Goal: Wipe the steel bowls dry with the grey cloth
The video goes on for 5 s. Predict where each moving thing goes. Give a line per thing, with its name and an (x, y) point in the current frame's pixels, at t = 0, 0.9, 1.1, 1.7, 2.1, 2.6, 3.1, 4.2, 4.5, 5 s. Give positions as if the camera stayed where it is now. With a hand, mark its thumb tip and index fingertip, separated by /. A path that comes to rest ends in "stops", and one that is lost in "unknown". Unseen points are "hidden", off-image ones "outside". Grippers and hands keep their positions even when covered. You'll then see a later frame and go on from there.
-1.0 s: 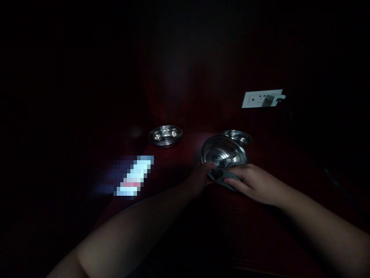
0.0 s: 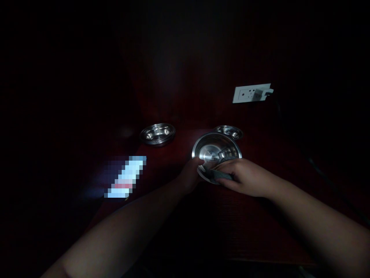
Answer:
steel bowl: (217, 158) (217, 158) (218, 158) (219, 160) (221, 159) (231, 161) (227, 157) (225, 161) stops
grey cloth: (218, 172) (218, 172) (220, 172) (221, 170) (220, 169) (221, 161) (222, 168) (223, 176) (224, 175) (226, 175)
left hand: (206, 161)/(214, 163) (208, 161)/(214, 164) (208, 161)/(216, 164) (209, 158)/(217, 164) (212, 158)/(216, 158) (227, 187)/(228, 159) (220, 170)/(221, 155) unknown

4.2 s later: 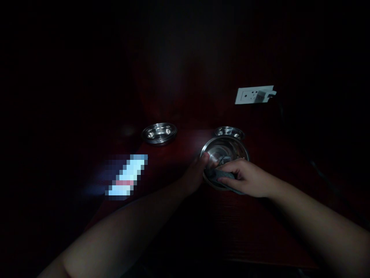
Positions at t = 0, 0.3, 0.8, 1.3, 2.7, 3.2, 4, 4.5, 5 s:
steel bowl: (226, 162) (225, 164) (225, 163) (226, 163) (226, 162) (226, 163) (219, 157) (216, 152) (220, 155)
grey cloth: (224, 177) (225, 176) (227, 177) (227, 176) (227, 177) (228, 177) (220, 185) (218, 174) (221, 180)
right hand: (218, 180)/(223, 187) (218, 178)/(220, 184) (218, 175)/(220, 182) (218, 176)/(221, 182) (218, 178)/(221, 181) (220, 167)/(225, 177) (217, 185)/(209, 178) (217, 182)/(209, 171) (217, 174)/(211, 173)

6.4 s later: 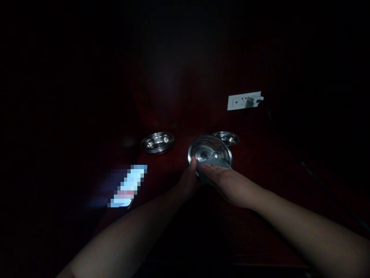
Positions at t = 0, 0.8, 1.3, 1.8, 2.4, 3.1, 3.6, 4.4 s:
left hand: (193, 156)/(214, 164) (191, 155)/(207, 159) (192, 155)/(208, 159) (193, 157)/(210, 161) (196, 157)/(212, 161) unknown
right hand: (210, 183)/(197, 170) (217, 182)/(205, 174) (214, 185)/(202, 175) (212, 191)/(200, 171) (211, 191)/(200, 166) (213, 190)/(203, 167) (213, 188)/(202, 172) (216, 183)/(204, 169)

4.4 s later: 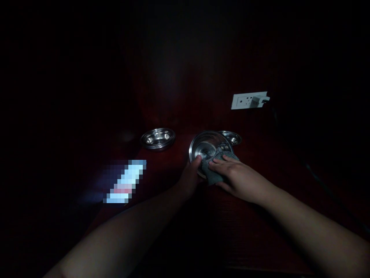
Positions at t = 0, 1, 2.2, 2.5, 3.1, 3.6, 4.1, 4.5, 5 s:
grey cloth: (217, 168) (217, 171) (219, 170) (214, 173) (218, 169) (214, 172) (214, 176) (218, 172) (220, 170)
right hand: (218, 182)/(206, 167) (216, 184)/(204, 169) (218, 177)/(208, 179) (218, 178)/(216, 183) (222, 176)/(218, 178) (216, 178)/(214, 184) (215, 179)/(215, 186) (219, 179)/(220, 184) (219, 179)/(217, 182)

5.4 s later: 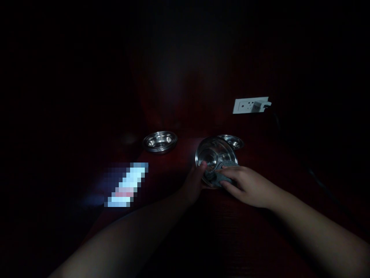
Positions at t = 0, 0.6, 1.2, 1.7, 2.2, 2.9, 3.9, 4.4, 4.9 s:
grey cloth: (223, 175) (221, 174) (223, 172) (227, 168) (224, 175) (219, 181) (221, 175) stops
left hand: (204, 161)/(214, 162) (206, 161)/(215, 163) (207, 163)/(214, 165) (218, 179)/(212, 161) (215, 177)/(214, 167) (199, 158)/(217, 163) (207, 162)/(215, 169) stops
right hand: (222, 183)/(218, 186) (221, 183)/(217, 185) (221, 181)/(217, 181) (222, 176)/(214, 169) (220, 179)/(218, 184) (220, 186)/(217, 190) (221, 184)/(214, 180) stops

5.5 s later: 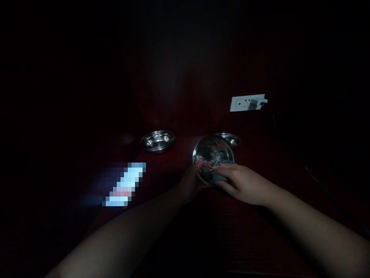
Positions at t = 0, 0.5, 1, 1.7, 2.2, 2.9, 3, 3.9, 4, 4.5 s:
grey cloth: (217, 173) (218, 173) (221, 175) (218, 186) (214, 179) (217, 175) (218, 175) (221, 170) (222, 170) (220, 173)
left hand: (201, 157)/(213, 168) (200, 158)/(214, 167) (203, 157)/(218, 166) (200, 155)/(218, 168) (197, 154)/(217, 160) (196, 153)/(218, 159) (197, 153)/(218, 160) (199, 155)/(215, 161) (205, 160)/(216, 164) (212, 173)/(212, 166)
right hand: (216, 182)/(211, 179) (216, 182)/(211, 180) (217, 169)/(221, 180) (216, 176)/(209, 181) (214, 183)/(207, 173) (217, 190)/(202, 174) (217, 192)/(202, 175) (216, 184)/(205, 175) stops

